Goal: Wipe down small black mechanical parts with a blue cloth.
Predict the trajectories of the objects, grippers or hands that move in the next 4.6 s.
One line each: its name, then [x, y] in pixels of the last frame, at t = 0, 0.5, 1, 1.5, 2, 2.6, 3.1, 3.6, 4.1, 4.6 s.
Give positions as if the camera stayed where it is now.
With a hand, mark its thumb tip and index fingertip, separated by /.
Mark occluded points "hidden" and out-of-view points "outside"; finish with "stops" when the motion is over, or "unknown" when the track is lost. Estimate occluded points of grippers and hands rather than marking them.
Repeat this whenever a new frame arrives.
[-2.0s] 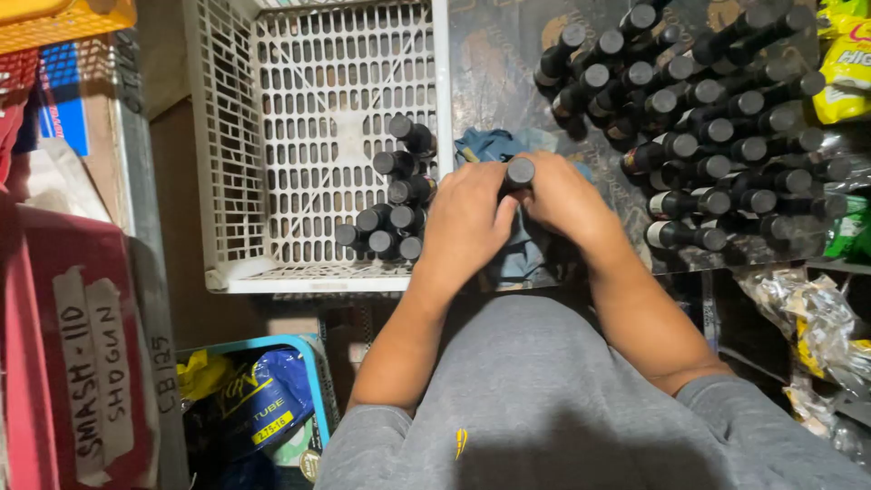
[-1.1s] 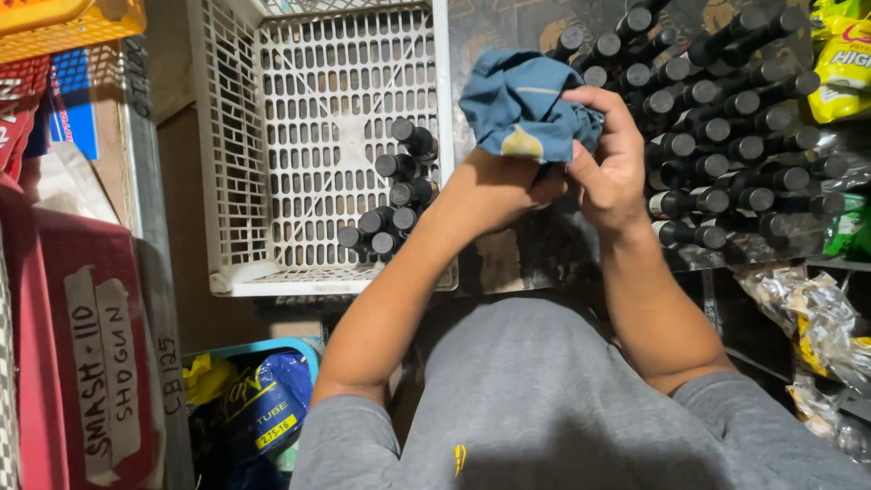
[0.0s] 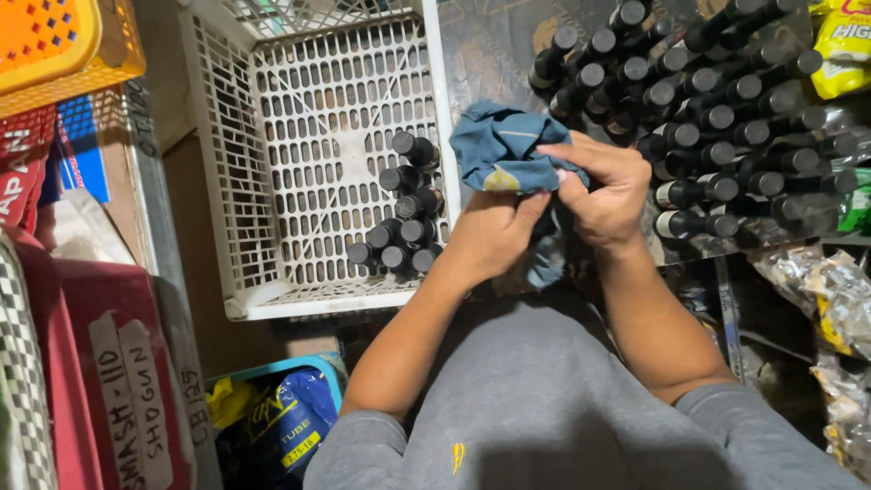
blue cloth: [512, 157] [541, 178] [560, 178] [560, 182] [567, 190] [568, 192] [572, 191] [572, 190] [576, 192] [595, 207]
left hand: [554, 185]/[547, 190] [575, 187]/[570, 217] [591, 196]/[587, 211] [591, 199]/[592, 220] [607, 202]/[604, 220] [610, 207]/[596, 229] [601, 208]/[587, 231] [597, 211]/[585, 233] [570, 229]/[569, 217] [600, 224]/[600, 197]
right hand: [552, 175]/[542, 151] [574, 193]/[566, 176] [594, 192]/[587, 178] [594, 199]/[584, 181] [602, 208]/[591, 186] [610, 203]/[585, 187] [611, 207]/[593, 188] [611, 207]/[593, 189] [613, 201]/[597, 188] [634, 169]/[614, 190]

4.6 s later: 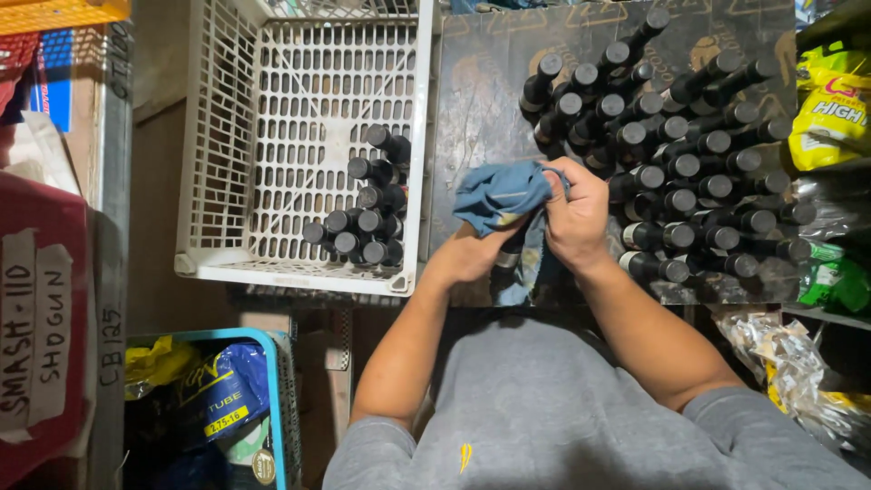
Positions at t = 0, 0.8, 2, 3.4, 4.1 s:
blue cloth: [506, 199] [494, 196] [498, 132] [491, 153] [496, 157]
small black capped bottle: [512, 245] [502, 246] [510, 169] hidden hidden
left hand: [519, 222]/[529, 199] [513, 229]/[516, 228] [516, 172]/[528, 173] [512, 203]/[512, 182] [505, 190]/[485, 226]
right hand: [543, 167]/[527, 186] [526, 202]/[508, 184] [531, 144]/[516, 124] [530, 144]/[509, 144] [512, 166]/[507, 139]

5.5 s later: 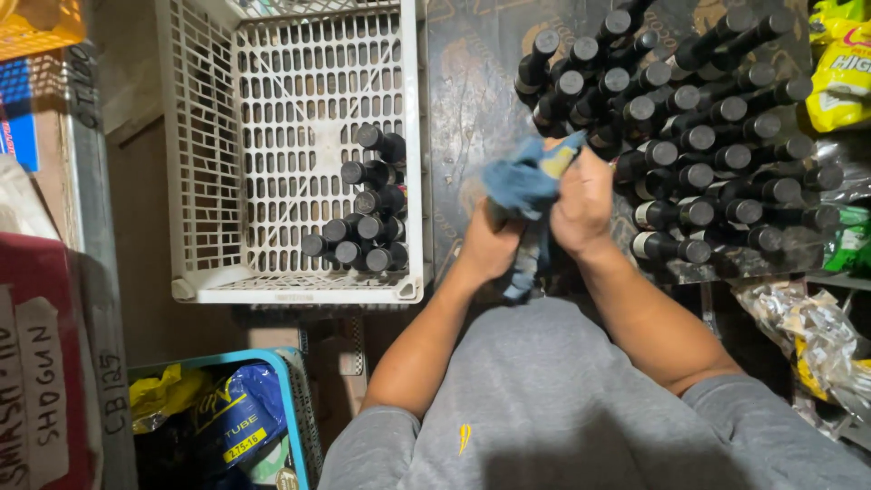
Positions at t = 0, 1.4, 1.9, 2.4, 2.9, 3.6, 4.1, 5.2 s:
blue cloth: [525, 185] [529, 172] [556, 141] [541, 155] [541, 172] [541, 198] [536, 215] [515, 182]
small black capped bottle: hidden [519, 215] [517, 174] [528, 192] [521, 211] [524, 233] [527, 250] [517, 207]
left hand: [524, 212]/[536, 211] [532, 203]/[530, 195] [508, 191]/[510, 173] [535, 208]/[517, 168] [486, 190]/[503, 166] [532, 239]/[529, 206] [505, 221]/[519, 215] [514, 232]/[499, 207]
right hand: [560, 153]/[542, 159] [571, 152]/[552, 166] [632, 146]/[591, 105] [567, 169]/[559, 187] [558, 197]/[557, 191] [562, 199]/[542, 191] [553, 212]/[539, 197] [520, 188]/[526, 206]

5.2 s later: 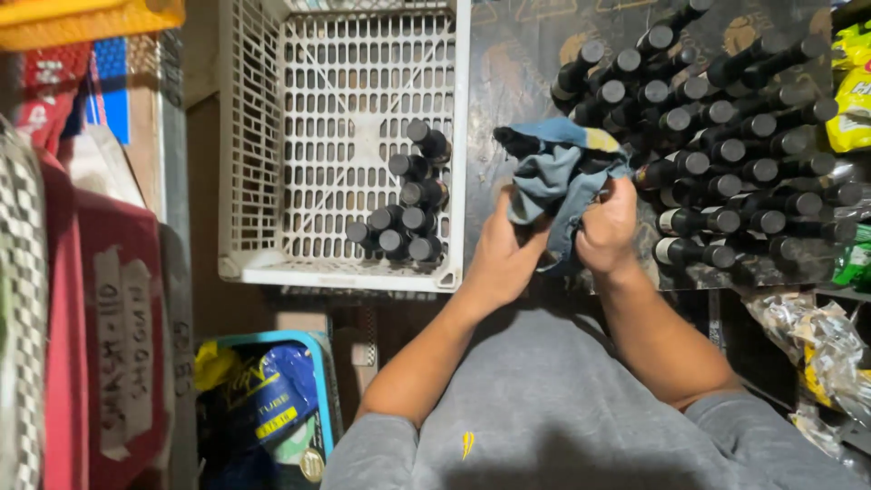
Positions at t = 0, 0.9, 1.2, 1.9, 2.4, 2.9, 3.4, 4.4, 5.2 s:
blue cloth: [561, 174] [536, 209] [533, 224] [537, 227] [524, 216] [538, 206] [554, 205] [551, 187] [546, 187]
small black capped bottle: [561, 199] [537, 228] [542, 231] hidden hidden hidden [536, 238] [532, 216] [544, 201]
left hand: [556, 222]/[542, 198] [528, 263]/[526, 236] [513, 260]/[530, 242] [520, 268]/[520, 253] [492, 265]/[516, 251] [512, 238]/[530, 219] [530, 238]/[545, 233] [544, 230]/[529, 187] [520, 230]/[530, 203]
right hand: [566, 181]/[569, 198] [549, 215]/[553, 205] [549, 225]/[547, 219] [553, 205]/[539, 195] [535, 204]/[525, 186] [552, 198]/[542, 193] [593, 194]/[576, 194] [554, 186]/[551, 188] [557, 179]/[548, 166]

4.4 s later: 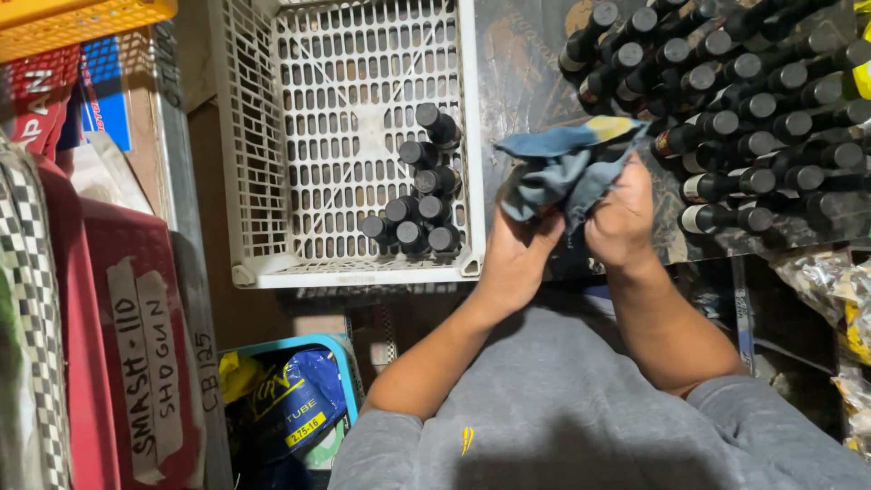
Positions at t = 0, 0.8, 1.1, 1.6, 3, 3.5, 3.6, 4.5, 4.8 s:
blue cloth: [569, 170] [563, 171] [561, 160] [565, 154] [565, 154] [566, 162] [578, 157] [544, 180] [541, 167]
small black capped bottle: [551, 201] [560, 186] [564, 172] [565, 168] [545, 183] [552, 189] [553, 190] [580, 169] [579, 161]
left hand: [565, 214]/[545, 173] [536, 217]/[544, 189] [530, 218]/[533, 198] [543, 210]/[539, 185] [578, 205]/[536, 177] [550, 219]/[530, 181] [579, 214]/[539, 175] [549, 214]/[553, 201] [553, 214]/[545, 190]
right hand: [572, 169]/[569, 171] [574, 162]/[563, 149] [574, 153]/[564, 142] [578, 137]/[568, 133] [589, 142]/[573, 131] [592, 149]/[567, 143] [596, 152]/[576, 140] [570, 188]/[540, 168] [552, 180]/[551, 147]

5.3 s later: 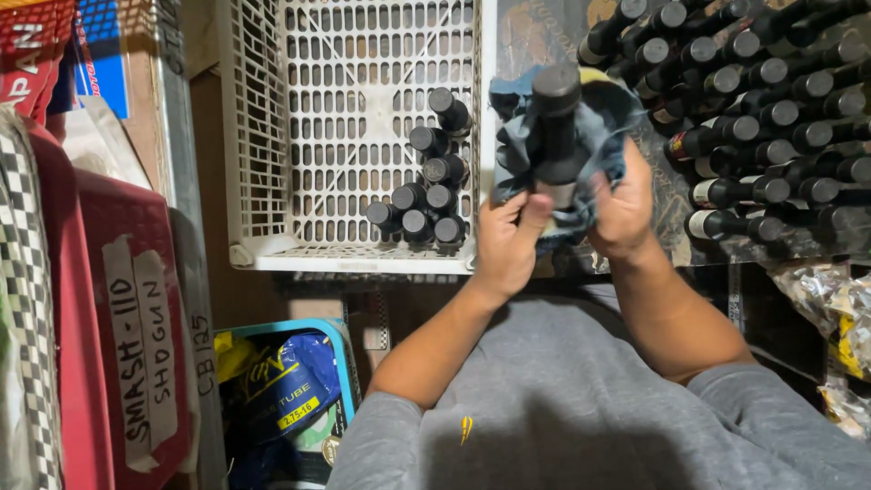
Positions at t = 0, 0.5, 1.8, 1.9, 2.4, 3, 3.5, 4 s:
blue cloth: [582, 143] [579, 134] [450, 242] [443, 239] [445, 236] [451, 221] [457, 205] [596, 167]
small black capped bottle: [555, 152] [610, 122] [417, 190] [409, 187] [409, 180] hidden hidden [427, 140]
left hand: [546, 202]/[559, 195] [536, 183]/[525, 208] [392, 188]/[383, 174] [391, 190]/[375, 167] [395, 203]/[375, 156] [394, 199]/[382, 154] [423, 183]/[412, 135] [575, 164]/[575, 82]
right hand: [589, 159]/[570, 141] [638, 128]/[604, 119] [392, 218]/[374, 169] [381, 212]/[367, 170] [382, 198]/[384, 170] [391, 182]/[393, 163] [415, 161]/[408, 139] [587, 118]/[606, 70]

